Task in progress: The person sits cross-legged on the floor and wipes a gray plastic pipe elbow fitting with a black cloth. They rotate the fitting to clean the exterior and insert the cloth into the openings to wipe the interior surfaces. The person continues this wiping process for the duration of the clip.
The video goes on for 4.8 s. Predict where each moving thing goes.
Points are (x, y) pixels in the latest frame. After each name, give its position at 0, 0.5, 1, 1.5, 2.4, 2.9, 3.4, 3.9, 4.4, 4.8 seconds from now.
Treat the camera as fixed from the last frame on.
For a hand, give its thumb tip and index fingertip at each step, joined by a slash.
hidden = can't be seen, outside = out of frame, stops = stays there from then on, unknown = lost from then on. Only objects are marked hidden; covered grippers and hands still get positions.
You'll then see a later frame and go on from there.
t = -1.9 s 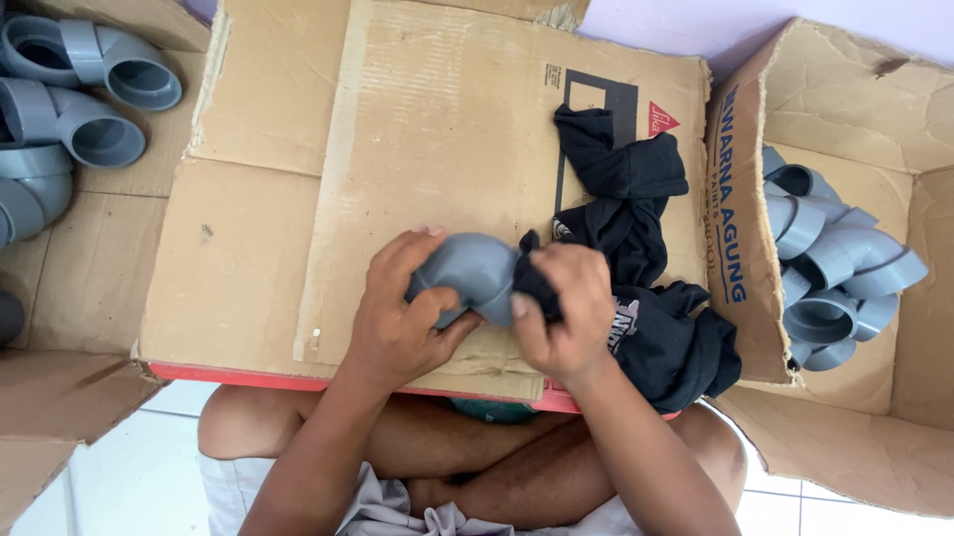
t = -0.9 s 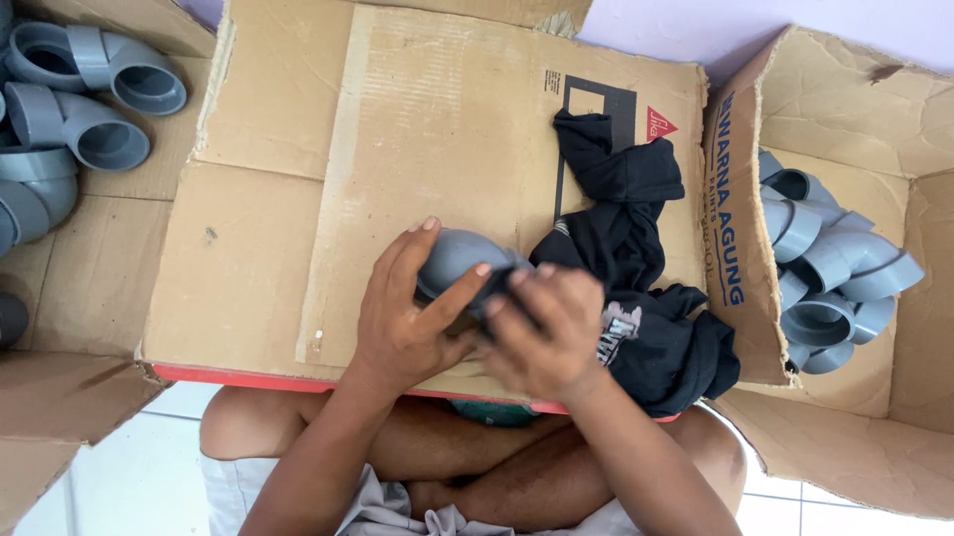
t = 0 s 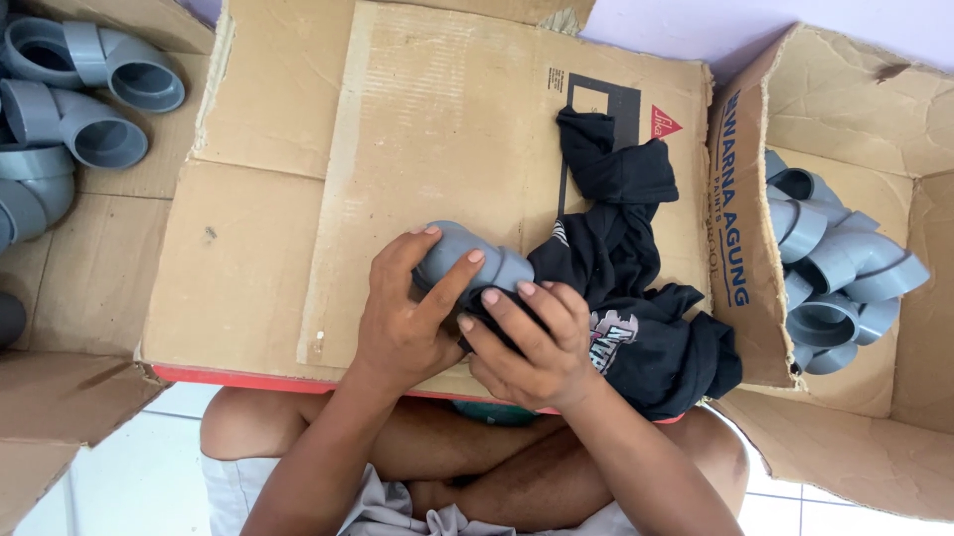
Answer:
gray plastic pipe elbow: (471, 268) (468, 276) (466, 268) (465, 282) (460, 277) (470, 296) (469, 290) (466, 294) (472, 303) (468, 290)
left hand: (480, 292)/(483, 257) (499, 315)/(490, 275) (493, 316)/(486, 283) (496, 328)/(493, 293) (477, 322)/(481, 295) (501, 348)/(488, 319) (508, 357)/(490, 315) (501, 349)/(494, 306) (503, 372)/(483, 311) (506, 362)/(479, 304)
right hand: (476, 344)/(465, 330) (529, 298)/(525, 256) (466, 361)/(472, 331) (513, 311)/(508, 270) (504, 351)/(492, 321) (519, 303)/(513, 287) (490, 363)/(496, 334) (488, 361)/(496, 317) (512, 312)/(506, 293) (479, 374)/(482, 341)

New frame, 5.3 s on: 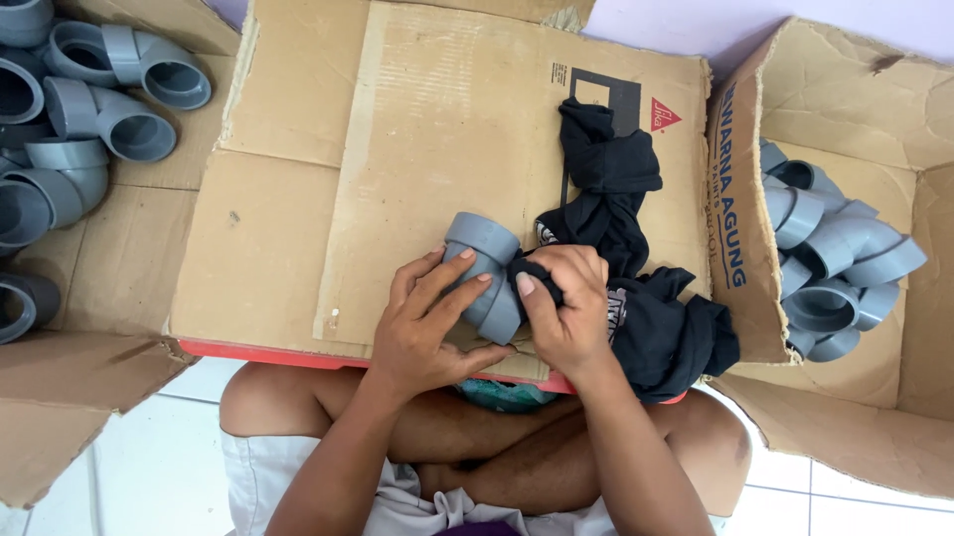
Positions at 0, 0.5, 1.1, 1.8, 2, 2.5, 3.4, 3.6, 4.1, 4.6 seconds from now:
left hand: (517, 340)/(492, 278) (504, 325)/(489, 274) (520, 346)/(487, 275) (510, 332)/(480, 272) (514, 335)/(482, 274) (508, 333)/(484, 276) (510, 335)/(490, 274) (512, 341)/(490, 277) (518, 344)/(498, 275) (513, 335)/(492, 270)
right hand: (524, 277)/(523, 265) (487, 332)/(491, 296) (488, 358)/(497, 305) (546, 307)/(524, 254) (497, 356)/(487, 320) (534, 286)/(521, 248) (543, 270)/(538, 240) (537, 278)/(526, 251) (493, 342)/(496, 284) (520, 316)/(530, 266)

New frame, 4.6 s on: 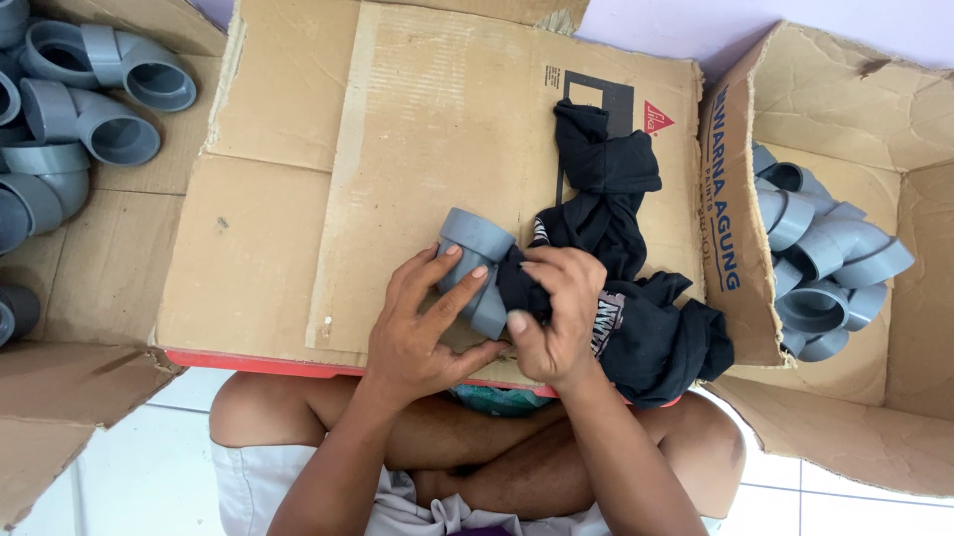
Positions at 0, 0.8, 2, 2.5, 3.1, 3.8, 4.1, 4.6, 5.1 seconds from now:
gray plastic pipe elbow: (475, 268) (478, 269) (486, 270) (488, 265) (480, 276) (489, 283) (484, 277) stops
left hand: (507, 335)/(485, 270) (506, 337)/(490, 279) (511, 341)/(481, 276) (487, 333)/(479, 280) (506, 340)/(483, 285) (509, 352)/(511, 307) (504, 340)/(505, 306) stops
right hand: (514, 315)/(523, 265) (528, 279)/(515, 254) (525, 276)/(519, 255) (479, 354)/(468, 343) (524, 281)/(517, 261) (539, 278)/(534, 264) (526, 296)/(521, 279) (535, 276)/(533, 269) (525, 299)/(528, 280)

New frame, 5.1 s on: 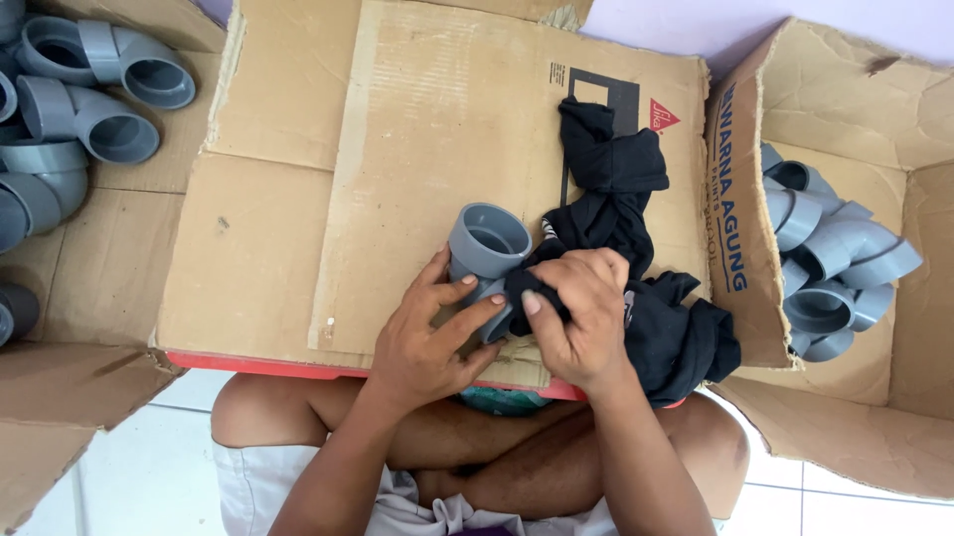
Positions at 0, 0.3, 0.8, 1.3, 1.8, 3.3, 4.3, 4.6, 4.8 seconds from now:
gray plastic pipe elbow: (487, 268) (484, 269) (488, 273) (479, 272) (476, 284) (477, 279) (481, 277) (485, 295) (478, 292)
left hand: (501, 331)/(501, 300) (502, 334)/(498, 303) (517, 370)/(490, 311) (523, 376)/(478, 299) (487, 322)/(443, 271) (488, 316)/(478, 297) (485, 313)/(477, 285) (478, 308)/(474, 323) (470, 297)/(462, 317)
right hand: (527, 296)/(529, 277) (531, 293)/(526, 272) (537, 284)/(531, 274) (524, 289)/(528, 281) (529, 311)/(540, 295) (512, 304)/(521, 274) (490, 321)/(495, 303) (549, 279)/(555, 255) (517, 327)/(531, 275)

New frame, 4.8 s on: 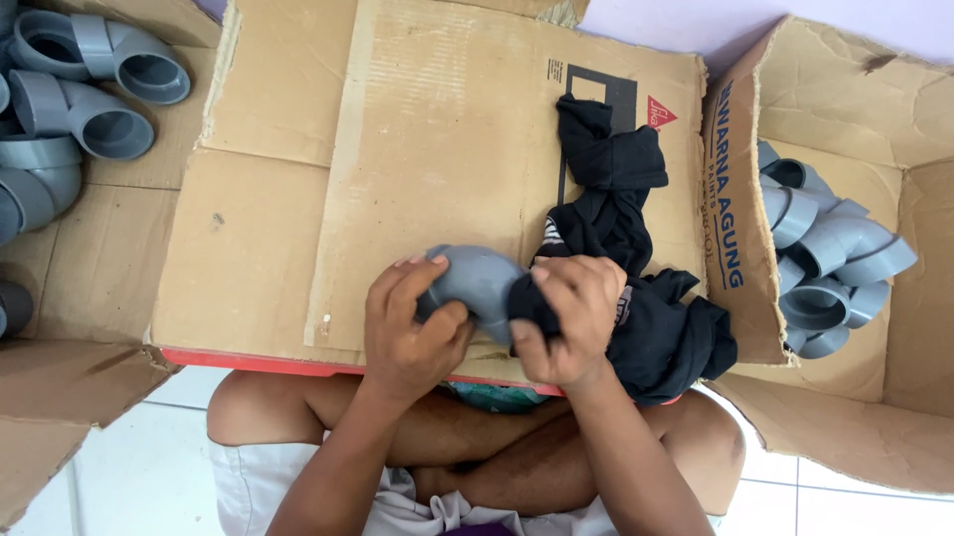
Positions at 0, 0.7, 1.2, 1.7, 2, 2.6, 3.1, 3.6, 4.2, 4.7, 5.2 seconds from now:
left hand: (467, 292)/(460, 312) (485, 308)/(490, 277) (490, 316)/(494, 293) (476, 307)/(496, 287) (490, 313)/(497, 292) (499, 326)/(496, 290) (499, 336)/(485, 297) (507, 336)/(494, 297) (491, 332)/(483, 298) (503, 342)/(487, 295) (507, 343)/(484, 288)
right hand: (514, 322)/(529, 270) (541, 301)/(540, 258) (490, 355)/(490, 318) (485, 352)/(501, 305) (507, 330)/(517, 285) (499, 364)/(505, 339) (521, 343)/(524, 312) (524, 287)/(518, 267) (513, 314)/(508, 290) (492, 342)/(494, 321) (506, 326)/(498, 303)

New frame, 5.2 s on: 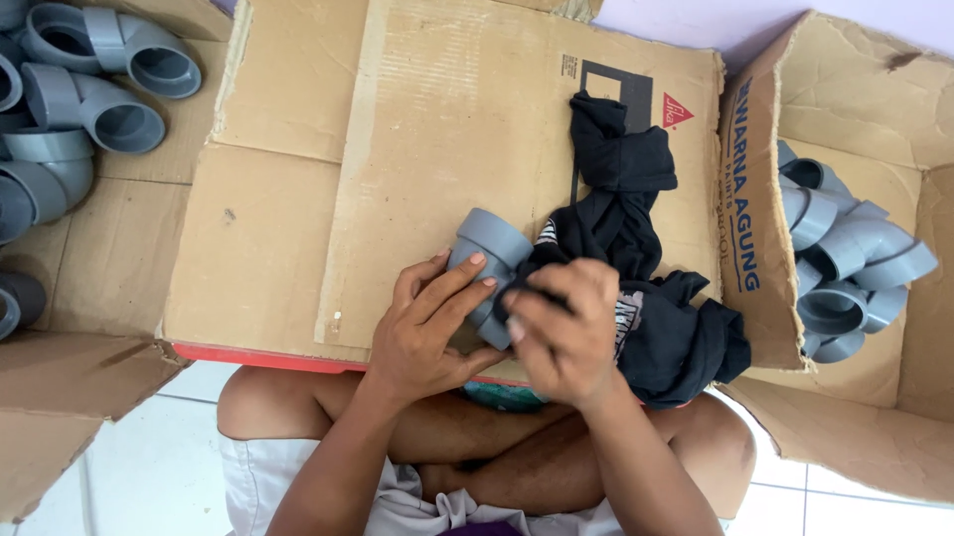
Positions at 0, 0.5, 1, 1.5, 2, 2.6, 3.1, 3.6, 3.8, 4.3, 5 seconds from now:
gray plastic pipe elbow: (489, 272) (496, 275) (489, 267) (485, 262) (484, 268) (479, 283) (487, 301) (481, 324) (480, 320) (480, 318) (495, 303)
black printed cloth: (626, 252) (633, 250) (637, 252) (632, 255) (633, 262) (637, 277) (650, 277) (639, 285) (637, 283) (627, 280) (629, 295)
left hand: (516, 339)/(494, 283) (519, 341)/(496, 282) (517, 344)/(466, 259) (510, 341)/(492, 268) (490, 357)/(503, 281) (487, 317)/(522, 316) (481, 349)/(509, 265) (487, 354)/(498, 286) (499, 355)/(486, 275) (476, 356)/(491, 271) (490, 341)/(522, 260)
right hand: (515, 322)/(507, 299) (535, 276)/(521, 266) (563, 279)/(555, 287) (507, 335)/(510, 299) (526, 319)/(516, 306) (527, 357)/(514, 312) (536, 350)/(522, 315) (510, 357)/(491, 337) (520, 344)/(504, 338) (511, 346)/(496, 332) (527, 336)/(508, 323)

